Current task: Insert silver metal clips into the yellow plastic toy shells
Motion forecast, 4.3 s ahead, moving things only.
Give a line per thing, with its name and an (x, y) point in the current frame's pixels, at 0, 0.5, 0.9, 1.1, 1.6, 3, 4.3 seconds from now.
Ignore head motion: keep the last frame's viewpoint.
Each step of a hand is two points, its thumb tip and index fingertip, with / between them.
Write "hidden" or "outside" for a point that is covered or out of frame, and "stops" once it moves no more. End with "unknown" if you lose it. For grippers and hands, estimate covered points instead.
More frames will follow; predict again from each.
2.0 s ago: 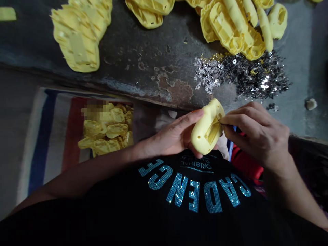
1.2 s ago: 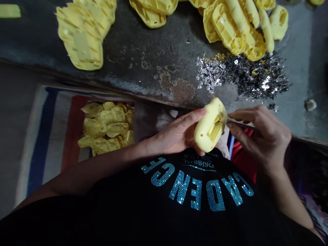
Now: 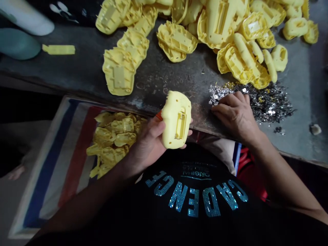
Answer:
yellow plastic toy shell: (177, 120) (195, 129) (204, 140) (207, 144) (209, 145) (212, 147) hidden
left hand: (164, 119)/(181, 110) (190, 129)/(196, 118) (198, 130)/(213, 131) (203, 136)/(218, 136) (202, 132)/(218, 136) (214, 149)/(212, 130) (100, 145)/(78, 132)
right hand: (213, 110)/(211, 113) (219, 133)/(216, 134) (221, 137)/(222, 137) (219, 134)/(218, 136) (221, 135)/(227, 135) (216, 142)/(214, 125) (135, 74)/(138, 80)

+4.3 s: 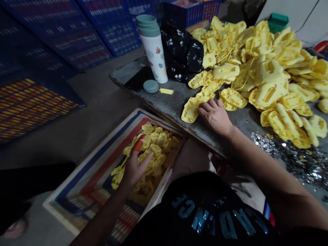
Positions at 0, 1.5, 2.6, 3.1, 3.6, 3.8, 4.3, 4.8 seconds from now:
yellow plastic toy shell: (191, 111) (273, 193) (257, 187) (264, 200) (265, 200) (263, 200) (259, 197) (259, 198)
small silver metal clip: hidden hidden outside (284, 189) (280, 189) (282, 188) (280, 186) (279, 187)
left hand: (158, 151)/(147, 136) (269, 184)/(266, 171) (261, 166)/(264, 174) (275, 184)/(277, 188) (276, 181)/(283, 186) (273, 179)/(280, 187) (269, 177)/(275, 180) (268, 176)/(276, 180)
right hand: (201, 112)/(199, 114) (297, 210)/(282, 199) outside (284, 194)/(288, 194) (282, 195)/(281, 192) (284, 194)/(284, 191) (283, 193)/(283, 186) (283, 194)/(283, 188)

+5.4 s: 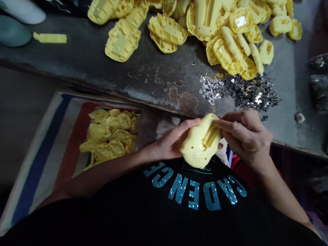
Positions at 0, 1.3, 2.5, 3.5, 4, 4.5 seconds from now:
yellow plastic toy shell: (201, 141) (201, 137) (203, 141) (196, 134) (196, 138) (197, 139)
small silver metal clip: hidden hidden hidden (223, 116) (214, 119) (212, 122)
left hand: (204, 118)/(221, 123) (198, 117)/(214, 110) (205, 124)/(211, 118) (198, 112)/(211, 114) (201, 115)/(214, 120) (202, 114)/(217, 123)
right hand: (222, 125)/(212, 123) (223, 128)/(213, 127) (215, 123)/(223, 125) (225, 119)/(224, 118) (217, 126)/(213, 125) (217, 128)/(210, 123)

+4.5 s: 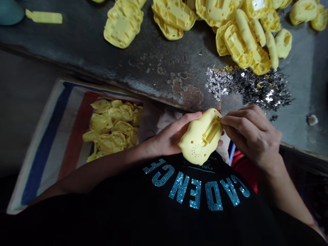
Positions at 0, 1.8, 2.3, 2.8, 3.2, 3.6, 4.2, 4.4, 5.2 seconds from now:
yellow plastic toy shell: (201, 137) (201, 133) (185, 100) (207, 121) (208, 126) (207, 126) (209, 129) stops
right hand: (223, 126)/(216, 121) (197, 129)/(193, 126) (222, 97)/(222, 100) (224, 114)/(226, 117) (225, 121)/(228, 125) (223, 125)/(227, 126) (224, 122)/(230, 126) (222, 122)/(226, 125) (222, 128)/(212, 122)

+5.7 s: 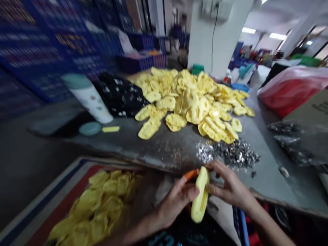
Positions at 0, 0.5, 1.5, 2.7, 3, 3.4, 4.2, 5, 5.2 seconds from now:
yellow plastic toy shell: (200, 195) (201, 181) (197, 174) (201, 179) (200, 180) (201, 181) (203, 192) stops
small silver metal clip: hidden hidden hidden hidden hidden (232, 184) (213, 185) (208, 185) (209, 186)
left hand: (198, 184)/(201, 171) (202, 184)/(209, 181) (196, 164)/(199, 157) (195, 170)/(205, 167) (194, 172)/(202, 168) (196, 173)/(205, 170) (201, 177)/(214, 176) (197, 174)/(214, 177) (197, 173)/(212, 176)
right hand: (204, 182)/(203, 170) (209, 177)/(210, 163) (257, 174)/(253, 171) (231, 175)/(228, 174) (234, 183)/(229, 181) (236, 187)/(232, 184) (215, 189)/(213, 189) (212, 190)/(205, 187) (214, 189)/(206, 187)

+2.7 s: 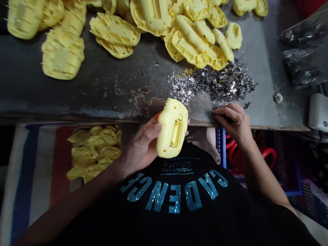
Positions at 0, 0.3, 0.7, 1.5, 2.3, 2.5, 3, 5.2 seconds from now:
yellow plastic toy shell: (172, 128) (173, 129) (174, 130) (176, 142) (178, 140) (177, 141) (176, 140) hidden
yellow plastic toy shell: (189, 50) (189, 50) (189, 50) (189, 50) (189, 50) (189, 50) (189, 50) (185, 20)
small silver metal clip: hidden hidden (216, 124) (188, 134) (181, 135) (183, 136) hidden hidden
left hand: (157, 120)/(179, 113) (157, 122)/(177, 114) (161, 123)/(180, 116) (166, 129)/(192, 121) (162, 125)/(193, 122) (162, 124)/(191, 121) (173, 147)/(179, 117) (126, 110)/(130, 92)
right hand: (216, 115)/(212, 114) (218, 123)/(213, 121) (220, 125)/(216, 123) (191, 137)/(188, 139) (189, 138)/(176, 139) (192, 137)/(176, 140) (182, 127)/(176, 114) (199, 30)/(203, 45)

